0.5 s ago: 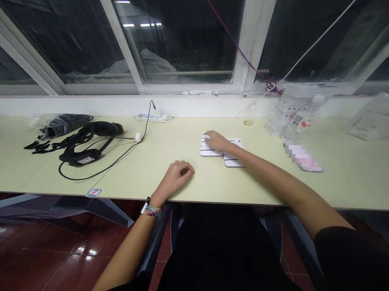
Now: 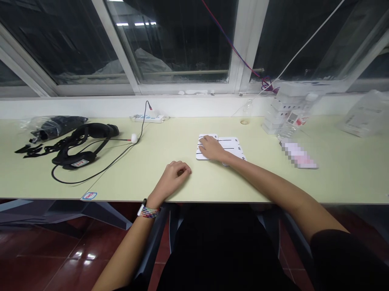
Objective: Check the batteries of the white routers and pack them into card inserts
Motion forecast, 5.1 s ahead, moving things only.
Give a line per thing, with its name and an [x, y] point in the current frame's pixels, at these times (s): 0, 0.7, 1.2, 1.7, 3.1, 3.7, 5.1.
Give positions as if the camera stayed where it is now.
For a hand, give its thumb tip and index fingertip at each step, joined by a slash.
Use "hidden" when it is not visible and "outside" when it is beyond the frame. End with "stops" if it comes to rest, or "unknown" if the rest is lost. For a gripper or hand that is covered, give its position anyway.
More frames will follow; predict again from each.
white pocket router: [206, 156] [207, 161] [207, 161] [208, 161] [201, 172] stops
white router back cover: hidden hidden hidden hidden [201, 170] [199, 172] [214, 142]
left hand: [189, 170]/[190, 175] [190, 169]/[190, 175] [190, 169]/[191, 175] [190, 169]/[190, 175] [195, 178]/[198, 161] [194, 180]/[196, 157] [194, 179]/[193, 155]
right hand: [200, 145]/[199, 145] [202, 149]/[200, 149] [203, 149]/[200, 149] [203, 161]/[201, 161] [217, 174]/[213, 175] [213, 171]/[210, 177] [227, 142]/[226, 147]

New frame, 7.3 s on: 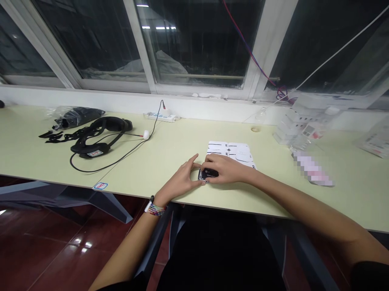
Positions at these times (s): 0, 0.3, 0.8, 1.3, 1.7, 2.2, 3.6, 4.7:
white router back cover: [243, 151] [243, 151] [243, 151] [243, 151] [243, 151] [243, 151] [243, 151] [213, 174]
black router battery: [210, 172] [222, 169] [233, 173] [233, 174] [233, 174] [231, 173] [211, 173] hidden
right hand: [207, 179]/[203, 174] [227, 172]/[226, 165] [243, 178]/[240, 169] [243, 180]/[239, 170] [243, 180]/[238, 170] [242, 178]/[238, 168] [226, 162]/[221, 157] [224, 166]/[222, 165]

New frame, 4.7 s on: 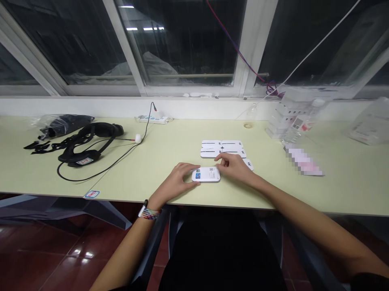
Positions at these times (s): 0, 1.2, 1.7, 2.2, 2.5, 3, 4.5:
white pocket router: [206, 175] [204, 171] [204, 174] [204, 174] [206, 173] [208, 156] [210, 161]
white pocket router: [243, 165] [243, 165] [243, 165] [243, 165] [243, 165] [237, 165] [233, 162]
left hand: [199, 182]/[202, 167] [194, 175]/[199, 171] [196, 177]/[199, 167] [198, 174]/[200, 169] [206, 182]/[210, 163] [208, 161]/[211, 148] [216, 147]/[217, 141]
right hand: [217, 165]/[215, 164] [212, 176]/[223, 138] [214, 172]/[211, 171] [214, 171]/[208, 166] [213, 170]/[207, 165] [225, 165]/[224, 148] [223, 150]/[223, 145]

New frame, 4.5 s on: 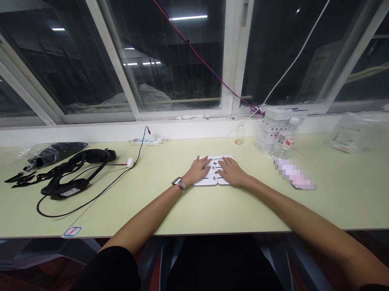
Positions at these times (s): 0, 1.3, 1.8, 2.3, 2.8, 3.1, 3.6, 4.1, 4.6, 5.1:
left hand: [210, 166]/[211, 160] [192, 157]/[195, 154] [191, 162]/[192, 157] stops
right hand: [218, 169]/[218, 163] [238, 157]/[234, 154] [238, 158]/[236, 157] stops

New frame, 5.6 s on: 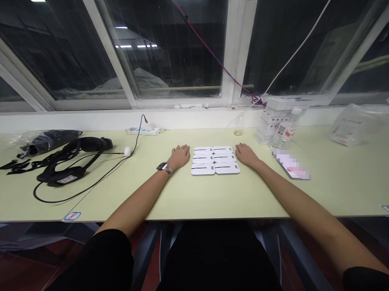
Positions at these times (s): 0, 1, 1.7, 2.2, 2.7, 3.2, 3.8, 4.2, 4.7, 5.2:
white pocket router: [227, 169] [228, 170] [223, 187] [214, 189] stops
white router back cover: hidden hidden [224, 185] [215, 187] [214, 189] [213, 189] [214, 188] [215, 189] [221, 175] [246, 162]
left hand: [189, 152]/[191, 147] [189, 149]/[192, 144] [227, 194]/[231, 172] [210, 198]/[216, 173] stops
right hand: [237, 149]/[235, 150] [222, 185]/[212, 173] [220, 178]/[220, 185] [233, 193]/[225, 192] [230, 192]/[228, 196] [227, 196]/[221, 199] [224, 195]/[217, 185] [224, 197]/[218, 185] [235, 173]/[233, 177] [249, 166]/[250, 158]

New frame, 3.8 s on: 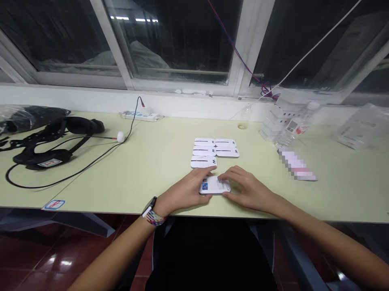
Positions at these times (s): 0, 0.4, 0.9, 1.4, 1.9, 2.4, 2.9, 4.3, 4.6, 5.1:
white router back cover: [216, 184] [216, 185] [224, 171] [250, 158] stops
black router battery: hidden hidden [214, 186] [214, 185] [210, 185] hidden hidden [241, 189] stops
left hand: [209, 196]/[218, 168] [208, 196]/[219, 168] [209, 197]/[217, 165] [210, 195]/[218, 166] [204, 195]/[209, 162] [204, 194]/[208, 161] [206, 195]/[210, 161] [204, 197]/[210, 164] stops
right hand: [225, 192]/[218, 181] [225, 194]/[219, 181] [239, 169]/[236, 173] [253, 163]/[253, 154] [214, 189]/[213, 193] [209, 188]/[211, 190] [209, 188]/[211, 188] [252, 196]/[247, 178] stops

